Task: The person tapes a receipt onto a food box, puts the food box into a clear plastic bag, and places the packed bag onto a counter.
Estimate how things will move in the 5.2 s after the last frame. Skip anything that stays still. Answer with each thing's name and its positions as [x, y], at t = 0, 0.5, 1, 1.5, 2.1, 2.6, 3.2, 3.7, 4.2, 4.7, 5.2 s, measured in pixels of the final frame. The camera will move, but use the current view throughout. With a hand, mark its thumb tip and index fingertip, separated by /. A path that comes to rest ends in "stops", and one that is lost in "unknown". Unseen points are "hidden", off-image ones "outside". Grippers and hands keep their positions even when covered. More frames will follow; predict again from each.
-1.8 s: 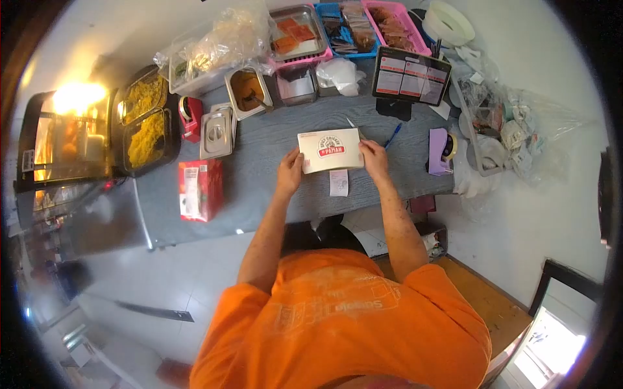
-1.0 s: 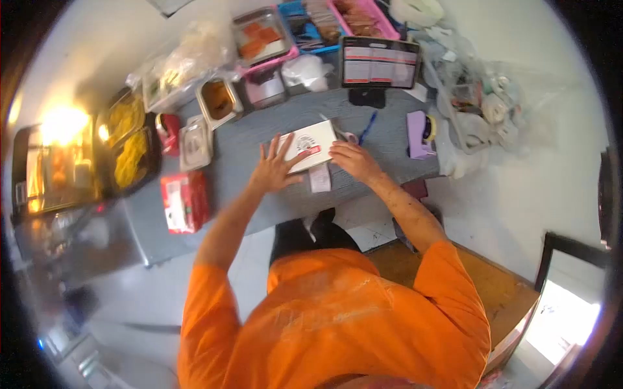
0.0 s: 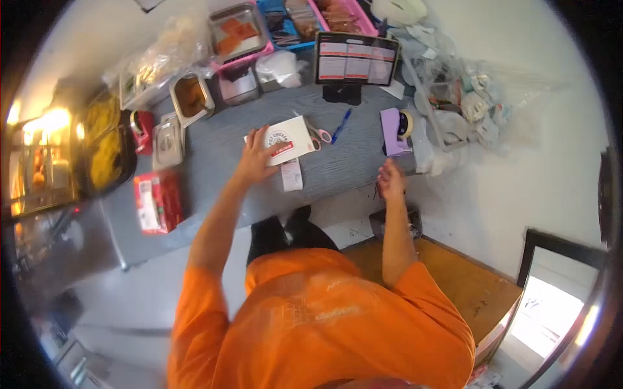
white and red food box: [284, 141] [282, 138] [274, 136] [270, 168] [275, 169] [273, 169] [274, 170] [274, 170] [274, 170] [273, 170] [268, 172]
paper receipt: [291, 176] [291, 176] [306, 166] [273, 165] [272, 168] [270, 169] [272, 169] [271, 169] [272, 168] [272, 169] [266, 172]
left hand: [275, 164]/[285, 143] [276, 161]/[284, 139] [279, 164]/[270, 136] [278, 186]/[271, 169] [271, 184]/[271, 165] [270, 185]/[268, 167] [270, 184]/[268, 166] [278, 195]/[274, 176] [277, 194]/[270, 176] [279, 195]/[271, 178] [271, 197]/[262, 178]
right hand: [387, 163]/[387, 161] [289, 156]/[292, 165] [307, 160]/[306, 162] [283, 171]/[291, 157] [407, 146]/[404, 146] [346, 156]/[345, 159] [271, 155]/[276, 144] [375, 135]/[388, 129] [407, 155]/[406, 152] [281, 188]/[290, 188] [284, 202]/[294, 193]

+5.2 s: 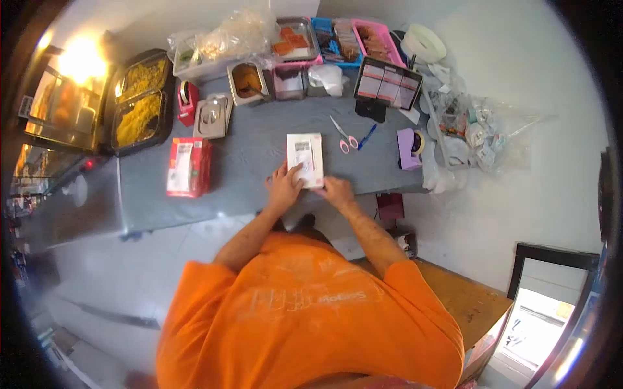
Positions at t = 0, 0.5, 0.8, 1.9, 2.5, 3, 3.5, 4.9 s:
white and red food box: [305, 160] [277, 164] [274, 160] [283, 165] [283, 169] [243, 174] [236, 168] [238, 170]
paper receipt: [304, 159] [281, 163] [280, 159] [287, 163] [288, 166] [246, 173] hidden [235, 169]
clear plastic bag: hidden hidden hidden hidden hidden hidden [438, 206] [483, 203]
small clear plastic scrap: hidden [315, 69] [320, 52] [278, 135] hidden hidden hidden hidden
left hand: [304, 182]/[299, 165] [267, 186]/[270, 158] [272, 173]/[270, 148] [271, 165]/[268, 161] [275, 165]/[273, 153] [260, 178]/[248, 154] [281, 177]/[276, 156] [452, 193]/[456, 186]
right hand: [314, 189]/[324, 184] [319, 80]/[324, 73] [324, 57]/[326, 56] [284, 136]/[285, 133] [294, 180]/[310, 159] [303, 160]/[305, 155] [436, 219]/[434, 217] [491, 214]/[491, 210]

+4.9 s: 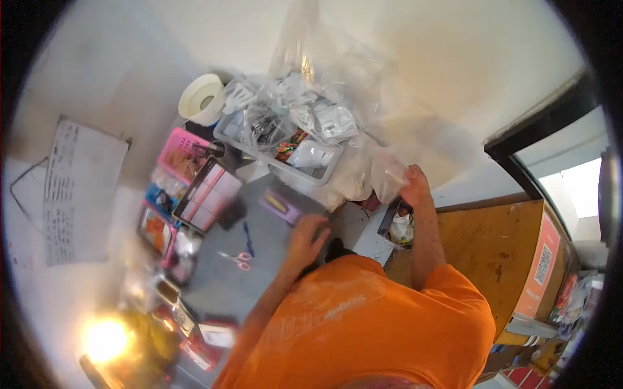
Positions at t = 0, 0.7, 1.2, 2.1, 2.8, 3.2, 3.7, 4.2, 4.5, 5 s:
white and red food box: [218, 335] [218, 335] [218, 335] [217, 348] [207, 359] stops
clear plastic bag: [387, 173] [217, 288] [213, 366] outside outside outside outside outside stops
left hand: [327, 232]/[324, 220] [211, 306]/[217, 283] [224, 378]/[227, 371] outside outside outside outside outside outside outside
right hand: [411, 170]/[406, 165] [235, 285]/[238, 288] [205, 357]/[205, 358] [198, 383]/[193, 378] outside outside outside outside outside outside

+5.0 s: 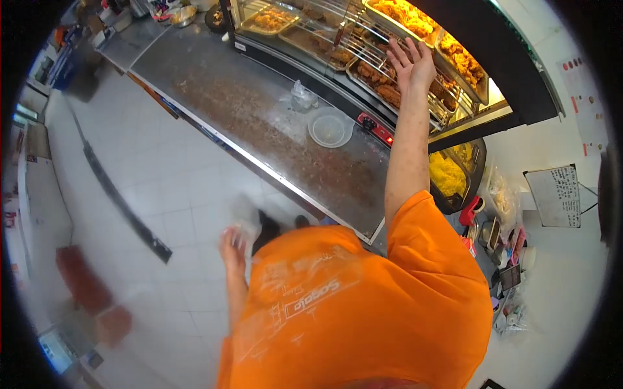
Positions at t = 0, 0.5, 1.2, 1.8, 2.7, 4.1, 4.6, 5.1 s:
clear plastic bag: [244, 229] [244, 232] [254, 229] [291, 215] [253, 220] [281, 222] [271, 236] [258, 246]
crumpled plastic glove: [302, 95] [302, 95] [302, 95] [302, 95] [302, 95] [302, 95] [301, 91] [335, 128]
food warmer's sliding glass door: [297, 24] [297, 24] [297, 24] [297, 24] [297, 24] [403, 71] stops
left hand: [228, 231]/[229, 228] [228, 229]/[228, 225] [237, 221]/[238, 217] [281, 201]/[275, 200] [251, 219]/[248, 220] [270, 211]/[273, 211] [246, 255]/[246, 252] [241, 235]/[243, 233]
right hand: [422, 44]/[417, 42] [426, 44]/[422, 44] [417, 68]/[413, 66] [278, 201]/[281, 201] [377, 48]/[414, 28] [432, 126]/[445, 130] [293, 110]/[299, 104] [339, 129]/[345, 127]

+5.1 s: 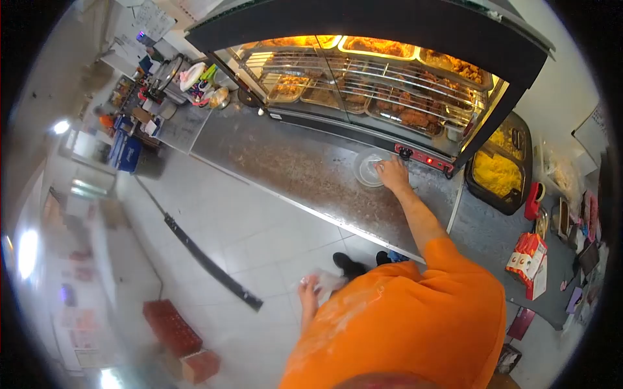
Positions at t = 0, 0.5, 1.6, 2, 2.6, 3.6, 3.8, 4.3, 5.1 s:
clear plastic bag: [327, 285] [349, 270] [360, 338] [393, 330] [476, 332] [516, 342] [524, 355] [522, 368] [525, 343]
left hand: [311, 278]/[314, 276] [346, 269]/[345, 265] [349, 331]/[350, 324] [393, 331]/[389, 324] [457, 335]/[455, 336] [513, 329]/[507, 329] [519, 327]/[518, 334] [521, 369]/[514, 370] [522, 341]/[519, 335]
right hand: [376, 167]/[382, 163] [338, 277]/[347, 272] [366, 342]/[374, 336] [407, 340]/[409, 331] [495, 326]/[498, 322] [533, 345]/[529, 346] [533, 372]/[527, 372] [521, 374]/[520, 366] [523, 350]/[540, 345]

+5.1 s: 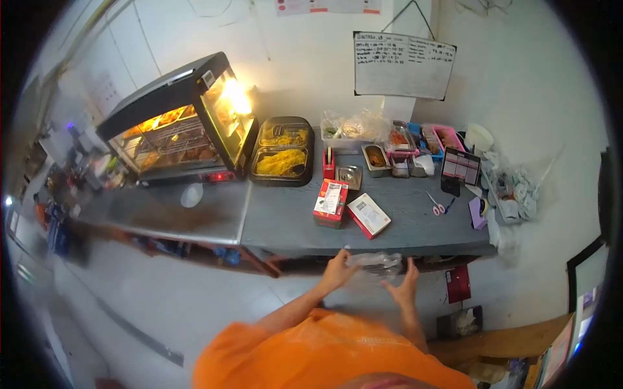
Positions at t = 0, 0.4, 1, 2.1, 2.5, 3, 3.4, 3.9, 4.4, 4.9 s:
white and red food box: [369, 215] [369, 215] [369, 215] [441, 174] [374, 217] [389, 221] [398, 212] [400, 187] [401, 198] [403, 203]
paper receipt: [368, 212] [368, 212] [368, 212] [441, 174] [382, 217] hidden hidden hidden hidden hidden
clear plastic bag: [375, 266] [354, 267] [372, 298] [400, 213] [403, 208] [400, 208] [406, 198] [410, 177] [413, 192] [405, 192]
left hand: [358, 264]/[350, 261] [322, 267]/[325, 260] [326, 297]/[331, 303] [368, 194]/[376, 196] [375, 195]/[385, 200] [382, 209]/[375, 205] [379, 183]/[375, 191] [399, 160]/[396, 150] [408, 219]/[404, 190] [396, 191]/[390, 183]
right hand: [389, 278]/[410, 260] [393, 274]/[391, 270] [410, 312]/[403, 309] [435, 187]/[450, 163] [384, 226]/[383, 201] [401, 225]/[389, 212] [430, 186]/[429, 179] [424, 167]/[421, 163] [443, 181]/[442, 172] [401, 192]/[395, 190]

